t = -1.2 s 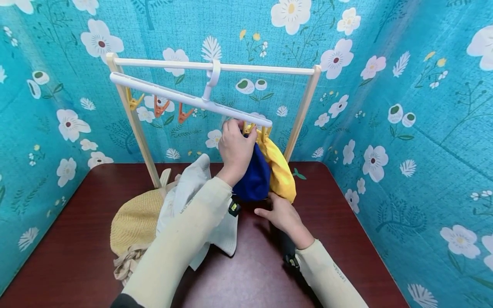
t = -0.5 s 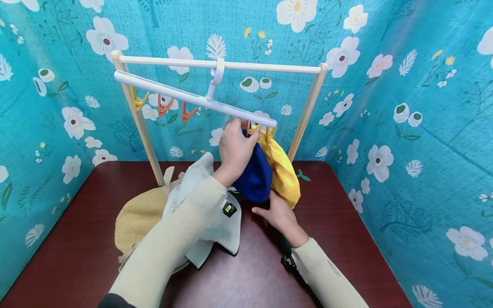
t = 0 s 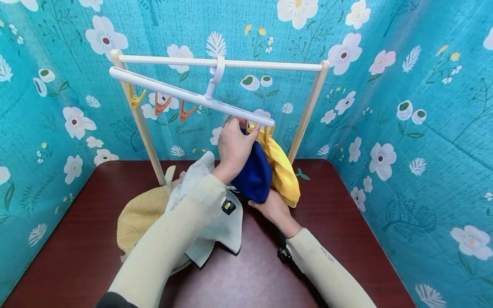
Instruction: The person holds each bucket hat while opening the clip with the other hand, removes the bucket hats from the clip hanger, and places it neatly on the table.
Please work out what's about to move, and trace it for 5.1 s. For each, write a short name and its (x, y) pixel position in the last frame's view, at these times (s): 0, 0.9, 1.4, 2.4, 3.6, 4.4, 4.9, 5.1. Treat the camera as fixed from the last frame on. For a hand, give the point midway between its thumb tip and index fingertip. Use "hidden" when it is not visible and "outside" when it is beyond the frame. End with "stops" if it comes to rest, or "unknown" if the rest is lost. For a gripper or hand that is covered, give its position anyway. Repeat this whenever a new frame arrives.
blue bucket hat: (255, 176) (259, 176) (261, 179) (260, 180) (263, 182) (266, 185) (267, 188) (267, 189)
right hand: (258, 197) (268, 204) (273, 207) (275, 210) (278, 214) (284, 221) stops

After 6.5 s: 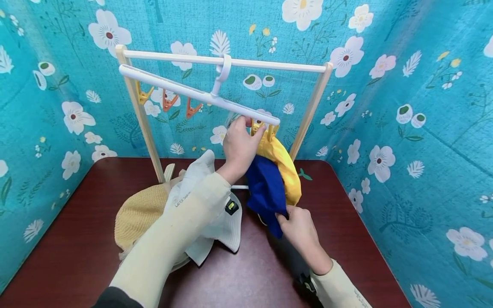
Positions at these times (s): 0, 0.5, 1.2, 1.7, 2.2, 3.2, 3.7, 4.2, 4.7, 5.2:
blue bucket hat: (267, 191) (266, 189) (266, 189) (266, 188) (263, 186) (254, 189) (251, 189) (238, 192) stops
left hand: (263, 125) (260, 129) (256, 137) (247, 141) (236, 147) (227, 168) (222, 179) (220, 185) stops
right hand: (285, 219) (282, 217) (282, 216) (283, 215) (279, 216) (269, 219) (266, 220) (260, 219) (255, 216) (249, 221)

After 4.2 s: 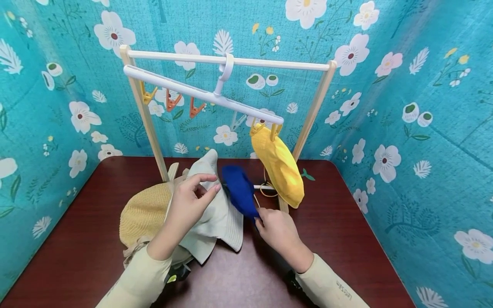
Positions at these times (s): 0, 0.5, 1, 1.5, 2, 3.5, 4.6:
blue bucket hat: (240, 191) (237, 190) (237, 192) (237, 196) (236, 198) (240, 211) (240, 211)
left hand: (222, 184) (221, 182) (224, 185) (225, 185) (224, 185) (233, 191) (259, 175)
right hand: (262, 219) (258, 215) (251, 220) (244, 227) (241, 231) (259, 227) (278, 216)

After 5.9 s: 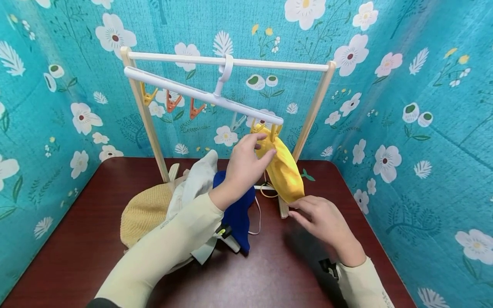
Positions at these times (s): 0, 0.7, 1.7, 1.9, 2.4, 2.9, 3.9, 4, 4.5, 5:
yellow bucket hat: (283, 169) (283, 169) (283, 169) (283, 169) (283, 169) (283, 169) (289, 174) (289, 174) (294, 173) (296, 176)
left hand: (276, 143) (282, 139) (283, 129) stops
right hand: (292, 212) (304, 206) (306, 207) (306, 206) (306, 206) (306, 207) (296, 210) (298, 209) (307, 210) (310, 212)

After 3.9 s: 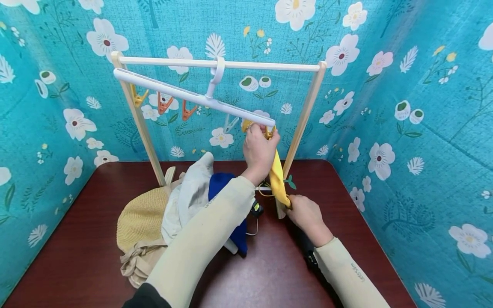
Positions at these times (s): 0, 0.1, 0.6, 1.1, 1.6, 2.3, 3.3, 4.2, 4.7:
yellow bucket hat: (277, 175) (278, 175) (283, 175) (285, 176) (285, 176) (281, 176) (279, 178) (284, 178) (288, 181)
right hand: (293, 210) (294, 209) (303, 209) (306, 212) (306, 214) (305, 215) (305, 219) (314, 226) (319, 227)

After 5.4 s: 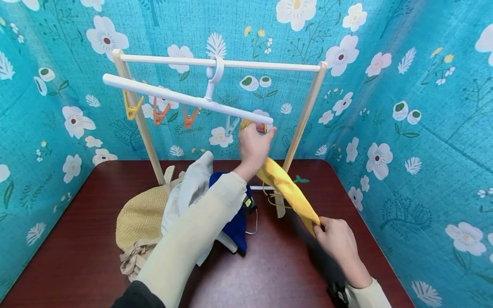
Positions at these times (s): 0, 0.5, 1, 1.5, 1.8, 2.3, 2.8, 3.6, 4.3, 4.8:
yellow bucket hat: (287, 189) (282, 193) (286, 188) (286, 186) (285, 186) (283, 184) (283, 181) stops
left hand: (276, 129) (276, 130) (276, 130) (278, 129) (279, 130) (270, 136) (264, 147) (234, 169) (217, 193) (210, 198)
right hand: (322, 230) (319, 227) (318, 223) (317, 223) (315, 222) (314, 221) (315, 220) stops

